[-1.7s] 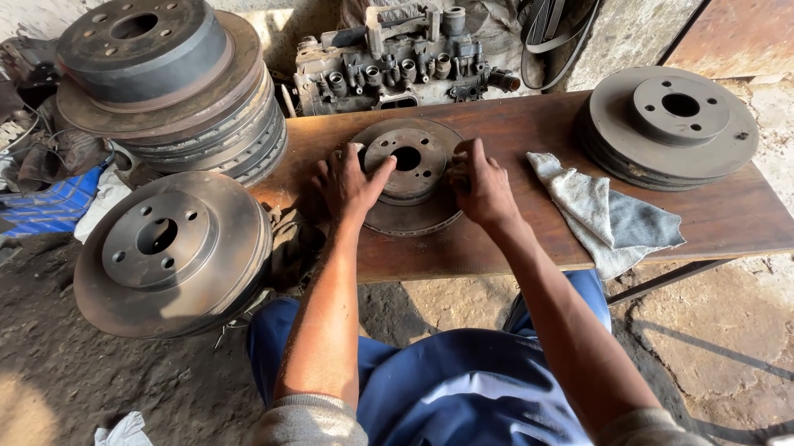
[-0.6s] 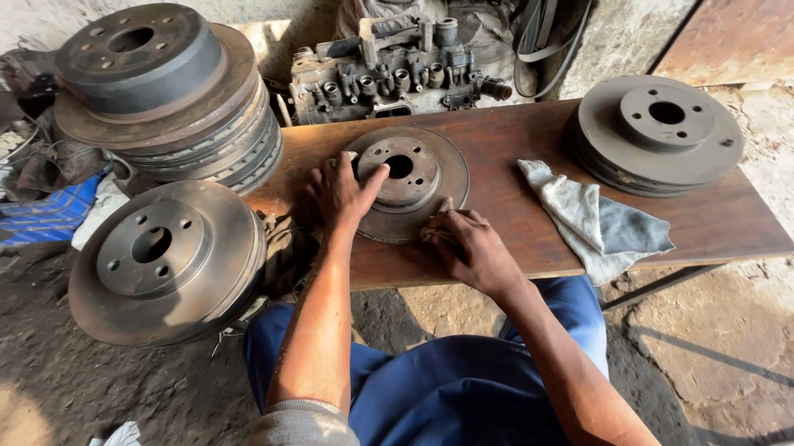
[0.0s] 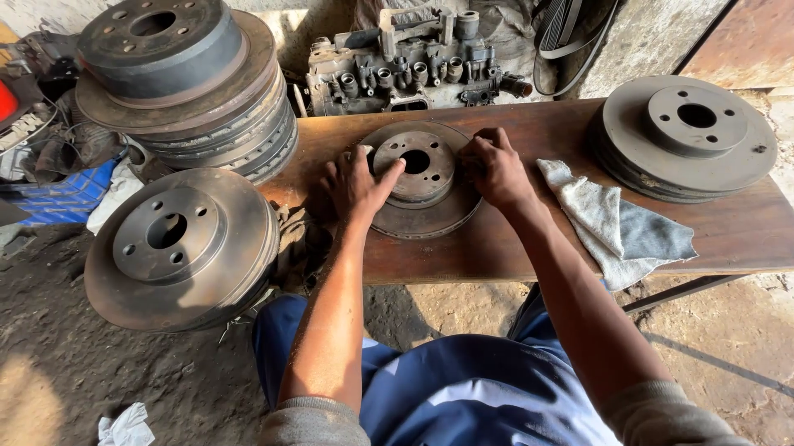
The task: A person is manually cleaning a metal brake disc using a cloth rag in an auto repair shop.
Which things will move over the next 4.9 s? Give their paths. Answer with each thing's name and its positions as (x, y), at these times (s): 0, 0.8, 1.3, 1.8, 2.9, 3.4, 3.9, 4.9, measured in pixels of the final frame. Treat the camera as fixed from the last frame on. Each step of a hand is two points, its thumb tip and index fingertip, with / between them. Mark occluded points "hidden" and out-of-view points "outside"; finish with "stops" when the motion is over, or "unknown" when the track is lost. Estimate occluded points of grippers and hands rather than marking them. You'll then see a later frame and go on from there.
dirty brown rag: (469, 157) (465, 181) (427, 214) (475, 164) (418, 130) (392, 137) (388, 161) (440, 170)
small piece of sandpaper: (365, 150) (365, 149) (360, 150) (342, 152) (335, 151) stops
left hand: (407, 164)/(367, 156) (404, 164)/(365, 157) (374, 142)/(364, 159) (347, 145)/(356, 159) (342, 144)/(345, 161) (340, 142)/(332, 155) (337, 143)/(343, 157) (343, 146)/(348, 164)
right hand: (468, 168)/(465, 152) (457, 203)/(461, 186) (422, 234)/(422, 220) (482, 157)/(485, 153) (415, 134)/(413, 122) (372, 157)/(369, 149) (378, 186)/(369, 179) (447, 190)/(442, 179)

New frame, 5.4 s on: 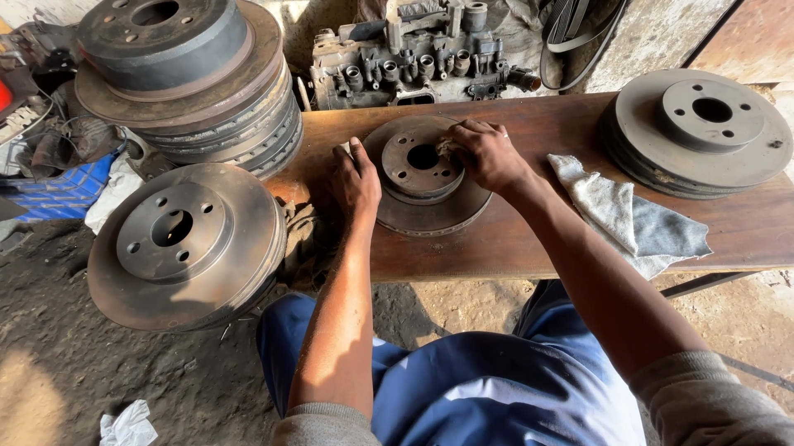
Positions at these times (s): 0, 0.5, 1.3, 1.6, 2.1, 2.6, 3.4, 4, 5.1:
vented metal brake disc: (426, 175) (425, 174) (428, 170) (428, 168) (428, 170) (417, 147) (444, 146) (489, 149) (482, 119)
dirty brown rag: (448, 149) (444, 134) (403, 197) (416, 185) (412, 185) (436, 158) (482, 151) (529, 142) (603, 54)
small piece of sandpaper: (344, 147) (344, 148) (342, 147) (341, 146) (350, 184) (343, 77) (388, 31) hidden (525, 45)
left hand: (354, 141)/(357, 160) (352, 141)/(356, 158) (349, 137)/(356, 155) (350, 139)/(352, 154) (365, 166)/(358, 179) (381, 55)/(347, 67) (446, 9)/(393, 46) outside (537, 4)/(472, 23)
right hand: (448, 149)/(447, 139) (444, 135)/(439, 123) (405, 213)/(411, 198) (406, 200)/(418, 164) (406, 202)/(424, 171) (407, 155)/(416, 149) (447, 130)/(461, 171) (500, 109)/(486, 117) (631, 50)/(641, 35)

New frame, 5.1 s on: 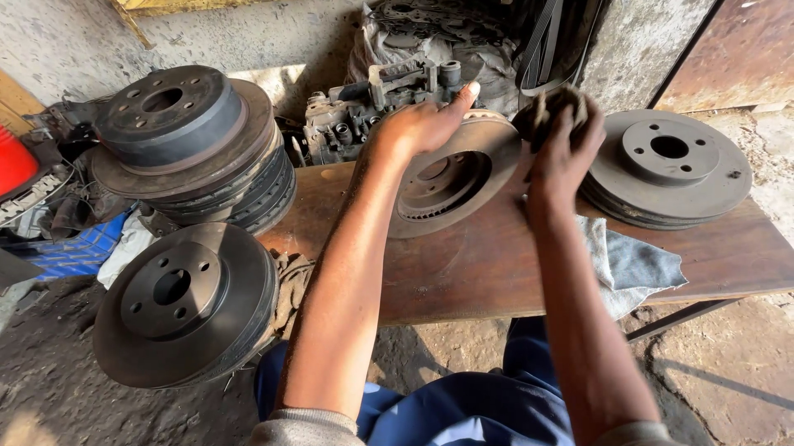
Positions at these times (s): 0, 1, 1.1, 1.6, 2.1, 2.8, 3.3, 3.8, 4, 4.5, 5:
vented metal brake disc: (447, 176) (434, 181) (435, 180) (434, 180) (424, 177) (429, 179) (424, 180) (419, 187) (415, 186) (428, 191) (409, 187)
dirty brown rag: (550, 114) (482, 193) (510, 141) (488, 132) (456, 205) (450, 238) (463, 235) (466, 214) (459, 208) (450, 102) (422, 173)
small piece of sandpaper: (476, 113) (456, 105) (457, 104) (458, 104) (432, 102) (420, 100) (412, 99) (420, 100) (418, 100) (419, 100) (393, 101)
left hand: (475, 86)/(433, 95) (436, 103)/(439, 122) (435, 99)/(437, 119) (436, 98)/(439, 126) (424, 92)/(417, 121) (437, 101)/(414, 138) (407, 96)/(421, 108) (443, 101)/(417, 103) (420, 116)/(428, 110) (435, 101)/(438, 98) (409, 110)/(407, 112)
right hand: (571, 110)/(580, 96) (487, 197)/(487, 190) (509, 156)/(509, 148) (481, 150)/(493, 126) (453, 217)/(463, 199) (465, 226)/(457, 215) (466, 204)/(464, 187) (481, 196)/(487, 181) (453, 185)/(473, 161) (451, 109)/(450, 88) (426, 206)/(423, 165)

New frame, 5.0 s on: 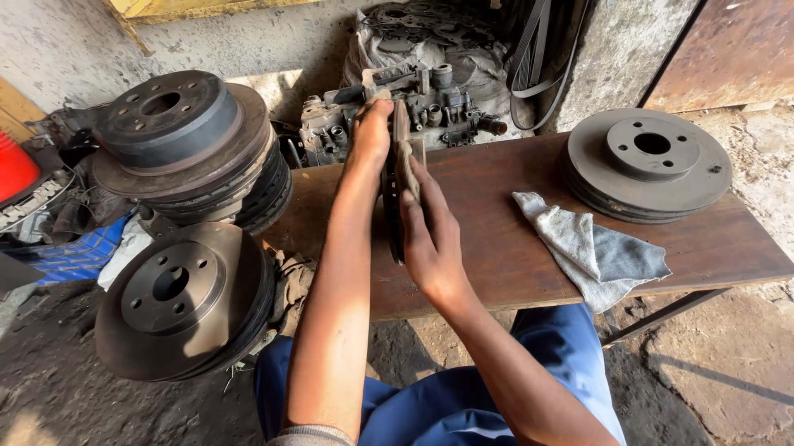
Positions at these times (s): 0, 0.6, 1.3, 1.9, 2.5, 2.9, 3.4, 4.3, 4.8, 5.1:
vented metal brake disc: (398, 180) (405, 184) (408, 175) (416, 166) (413, 160) (407, 162) (413, 158) (411, 166) (409, 163) (402, 154)
dirty brown rag: (406, 161) (415, 105) (422, 252) (421, 212) (415, 217) (420, 210) (418, 203) (421, 215) (422, 219) (416, 185)
small piece of sandpaper: (381, 97) (385, 96) (387, 90) (388, 88) (372, 80) (384, 84) (382, 75) (382, 75) hidden hidden
left hand: (396, 105)/(395, 108) (401, 101)/(395, 95) (391, 98)/(402, 88) (387, 103)/(398, 98) (387, 69)/(393, 83) (409, 93)/(381, 78) (412, 76)/(384, 70) (407, 76)/(387, 72) stops
right hand: (409, 192)/(407, 155) (400, 111)/(402, 95) (421, 239)/(418, 238) (427, 205)/(426, 185) (414, 207)/(415, 177) (419, 181)/(409, 163) (410, 201)/(414, 183) (416, 197)/(428, 205) (417, 203)/(425, 199) (417, 160)/(423, 159)

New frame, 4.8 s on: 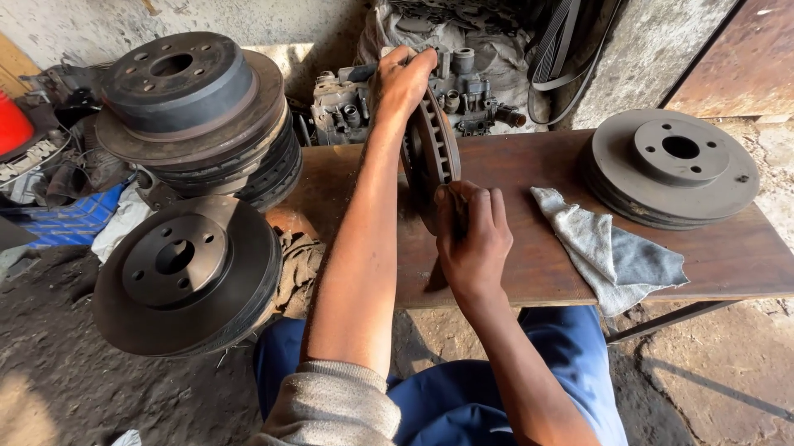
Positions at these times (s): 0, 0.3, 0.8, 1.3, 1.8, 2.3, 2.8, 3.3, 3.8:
vented metal brake disc: (432, 151) (425, 141) (431, 153) (418, 146) (429, 150) (432, 150) (425, 138) (422, 140) (408, 145)
dirty brown rag: (449, 211) (445, 175) (439, 228) (431, 170) (440, 234) (443, 221) (436, 196) (423, 206) (421, 159)
small piece of sandpaper: hidden hidden hidden hidden hidden hidden (417, 70) (431, 81) (420, 76)
left hand: (436, 62)/(408, 52) (439, 63)/(409, 50) (441, 64)/(418, 55) (438, 72)/(414, 72) (442, 62)/(412, 47) (439, 60)/(409, 47) (421, 43)/(401, 64) (434, 29)/(441, 98) (415, 23)/(425, 97)
right hand: (445, 194)/(453, 191) (450, 149)/(456, 147) (433, 216)/(443, 206) (424, 130)/(431, 131) (431, 226)/(443, 226) (429, 210)/(454, 205) (423, 182)/(439, 167) (429, 182)/(434, 153) (415, 120)/(423, 111)

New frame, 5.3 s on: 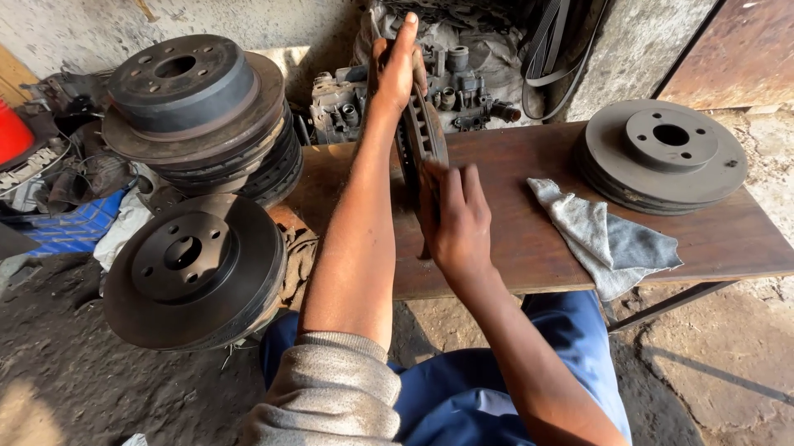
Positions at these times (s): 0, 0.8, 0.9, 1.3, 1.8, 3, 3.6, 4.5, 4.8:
dirty brown rag: (429, 198) (419, 132) (419, 134) (437, 230) (432, 227) (437, 226) (443, 240) (436, 220) (428, 197)
small piece of sandpaper: (419, 69) (420, 66) (421, 68) (417, 70) (415, 65) (422, 80) (431, 82) (416, 81) (415, 79)
left hand: (411, 18)/(421, 80) (418, 13)/(413, 51) (415, 12)/(410, 55) (413, 14)/(416, 75) (412, 6)/(418, 72) (426, 39)/(426, 101) (447, 40)/(433, 91) (426, 44)/(415, 90) (425, 41)/(413, 79)
right hand: (428, 180)/(429, 167) (412, 113)/(429, 119) (415, 114)/(427, 117) (436, 214)/(435, 220) (419, 221)/(445, 218) (413, 197)/(446, 198) (445, 216)/(454, 186) (432, 191)/(432, 183) (419, 167)/(427, 154)

